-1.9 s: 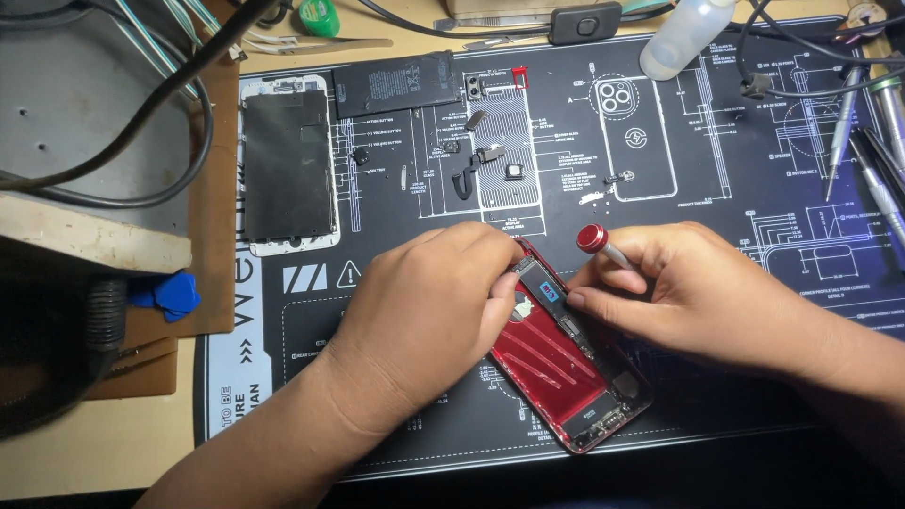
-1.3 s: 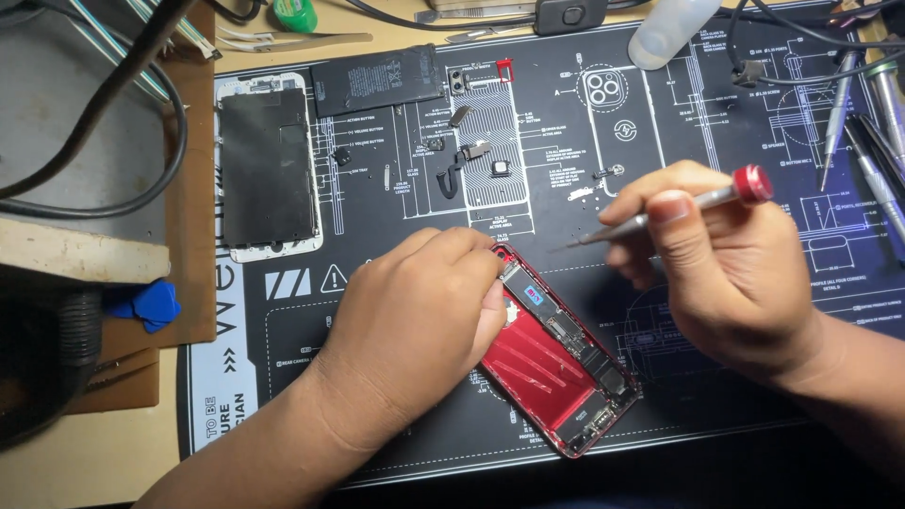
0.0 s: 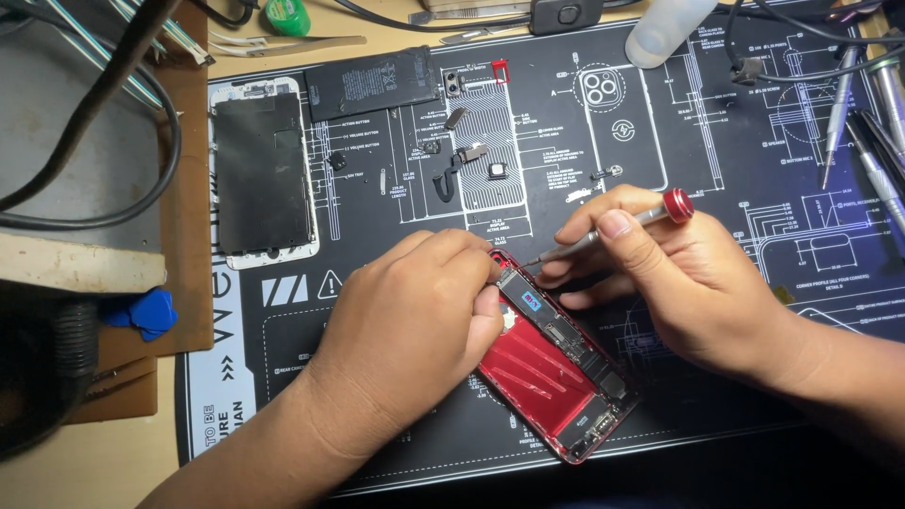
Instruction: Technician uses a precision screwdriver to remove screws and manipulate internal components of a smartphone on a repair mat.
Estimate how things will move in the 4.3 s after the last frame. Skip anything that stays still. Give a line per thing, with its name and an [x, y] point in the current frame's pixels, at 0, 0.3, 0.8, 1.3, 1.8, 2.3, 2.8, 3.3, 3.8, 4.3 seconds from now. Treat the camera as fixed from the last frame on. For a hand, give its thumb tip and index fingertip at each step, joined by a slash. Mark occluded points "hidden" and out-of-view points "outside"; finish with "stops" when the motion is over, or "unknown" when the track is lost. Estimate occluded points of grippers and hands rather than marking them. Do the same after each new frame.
right hand: [605, 221]/[562, 244] [609, 216]/[563, 237] [606, 239]/[562, 256] [600, 229]/[555, 249] [590, 235]/[545, 255] [593, 252]/[542, 259] [602, 228]/[570, 253] [600, 244]/[572, 258] [589, 251]/[559, 267] [583, 237]/[557, 254]

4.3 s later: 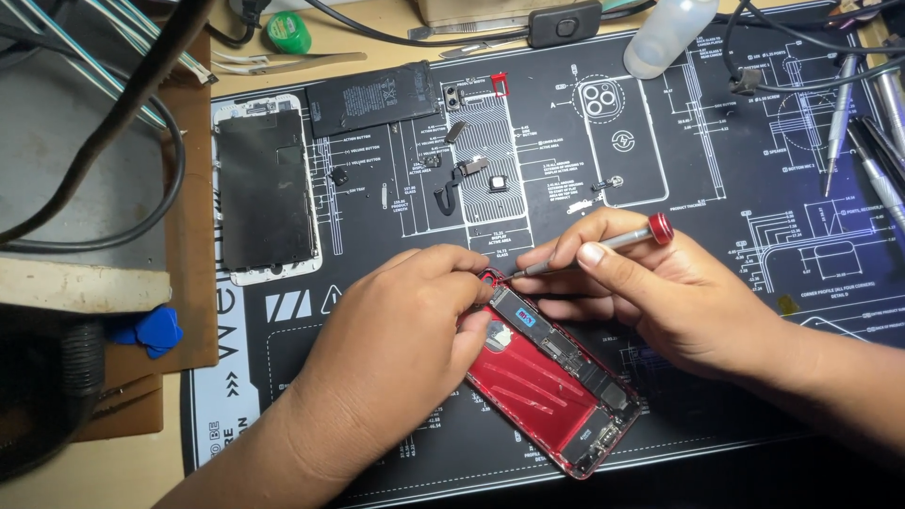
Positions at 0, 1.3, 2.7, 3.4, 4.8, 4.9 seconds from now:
silver precision screwdriver with red cap: [585, 253] [582, 247] [596, 248] [635, 236] [617, 371] [634, 347]
left hand: [481, 314]/[487, 297] [479, 315]/[471, 324] [466, 291]/[494, 285] [466, 291]/[497, 282] [495, 319]/[490, 311] [505, 317]/[498, 312]
right hand: [582, 252]/[557, 268] [583, 245]/[549, 257] [589, 238]/[560, 257] [597, 266]/[590, 244] [615, 439]/[595, 357] [597, 381]/[602, 333]

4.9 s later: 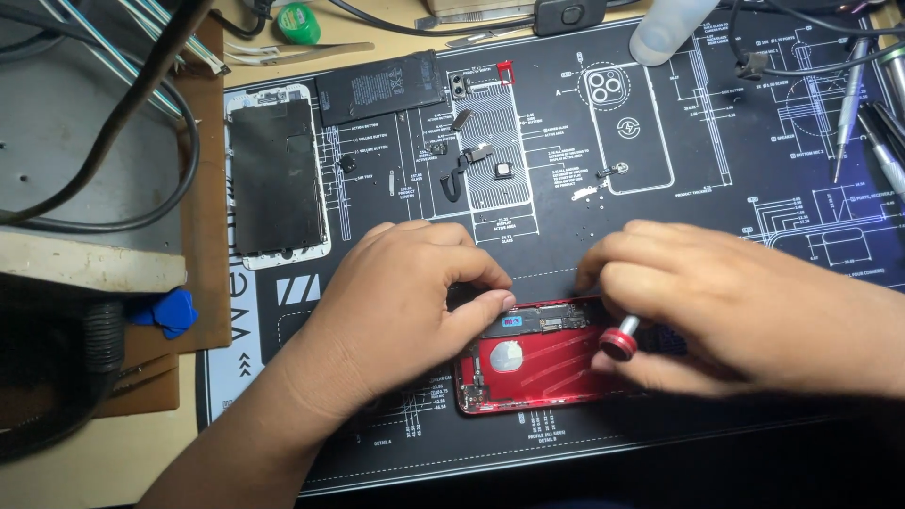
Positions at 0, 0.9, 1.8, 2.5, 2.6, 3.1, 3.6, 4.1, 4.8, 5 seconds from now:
silver precision screwdriver with red cap: [632, 318] [757, 161] [829, 166] stops
left hand: [509, 300]/[503, 296] [543, 332]/[541, 309] [526, 317]/[538, 309] [525, 315]/[535, 307] [525, 315]/[534, 307] [524, 315]/[532, 306] [521, 314]/[524, 304] [518, 316]/[522, 304] stops
right hand: [599, 361]/[605, 315] [743, 154]/[753, 140] [598, 333]/[550, 330] [590, 340]/[559, 329] [589, 331]/[560, 323] [597, 332]/[547, 324] [594, 329]/[561, 326] [529, 458]/[492, 401] [517, 456]/[476, 385] [515, 456]/[477, 385]

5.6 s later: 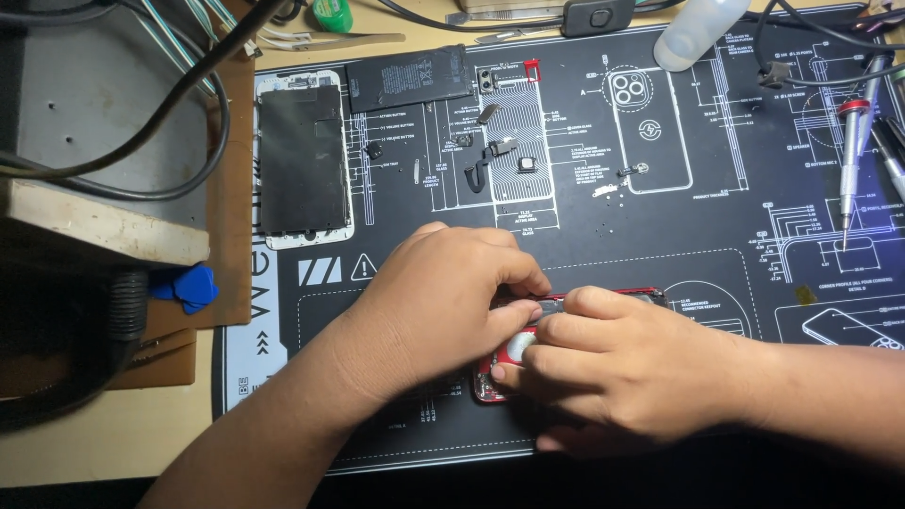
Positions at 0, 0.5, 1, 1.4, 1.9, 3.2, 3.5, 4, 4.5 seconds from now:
opened red smartphone housing: [568, 346] [570, 346] [569, 345] [566, 345] [575, 350] [588, 340] stops
left hand: [533, 305]/[539, 300] [533, 305]/[540, 298] [531, 304]/[543, 296] [561, 337]/[552, 298] [554, 309]/[550, 304] [598, 313]/[571, 327] [579, 289]/[573, 300] [586, 312]/[578, 323] [579, 304]/[567, 310]
right hand: [534, 443]/[496, 370] [536, 444]/[498, 371] [640, 341]/[639, 266] [632, 418]/[616, 288] [626, 383]/[585, 290] [633, 302]/[593, 314] [628, 315]/[593, 312] [626, 311]/[585, 315] [623, 334]/[583, 315]

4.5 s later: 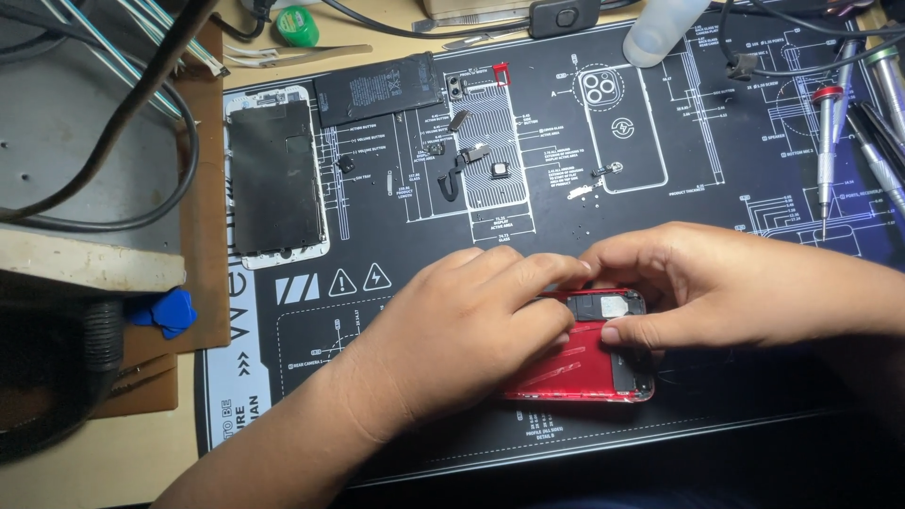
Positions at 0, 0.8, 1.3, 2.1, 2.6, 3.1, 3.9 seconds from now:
left hand: [550, 311]/[538, 318] [551, 299]/[537, 314] [545, 301]/[540, 289] [537, 313]/[544, 309] [550, 316]/[565, 308] [524, 316]/[574, 316] [551, 313]/[553, 311]
right hand: [595, 339]/[557, 320] [587, 317]/[587, 317] [584, 324]/[559, 305] [591, 325]/[553, 301] [578, 322]/[561, 302] [588, 329]/[563, 299] [594, 309]/[549, 303]

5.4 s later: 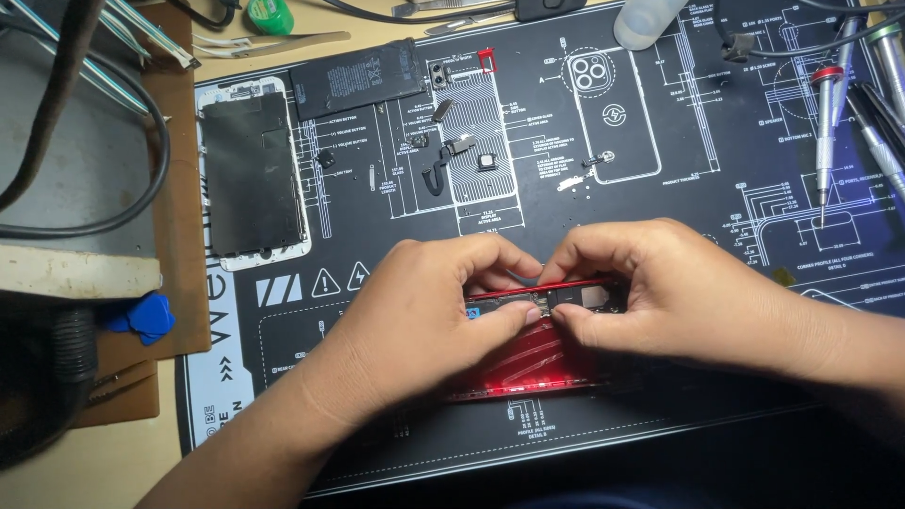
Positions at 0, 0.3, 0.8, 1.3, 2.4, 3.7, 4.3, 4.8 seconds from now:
opened red smartphone housing: [536, 339] [535, 339] [534, 335] [533, 326] [535, 312] [540, 302] [534, 309] [532, 307]
left hand: [524, 311]/[540, 282] [530, 314]/[540, 280] [534, 311]/[542, 275] [519, 305]/[536, 281] [531, 304]/[520, 259] [519, 290]/[526, 258] [517, 282]/[509, 250] [517, 282]/[513, 250]
right hand: [561, 318]/[545, 304] [550, 318]/[553, 311] [544, 315]/[551, 323] [553, 299]/[566, 305] [557, 303]/[568, 293] [560, 287]/[567, 286] [551, 285]/[559, 284] [551, 286]/[565, 287]

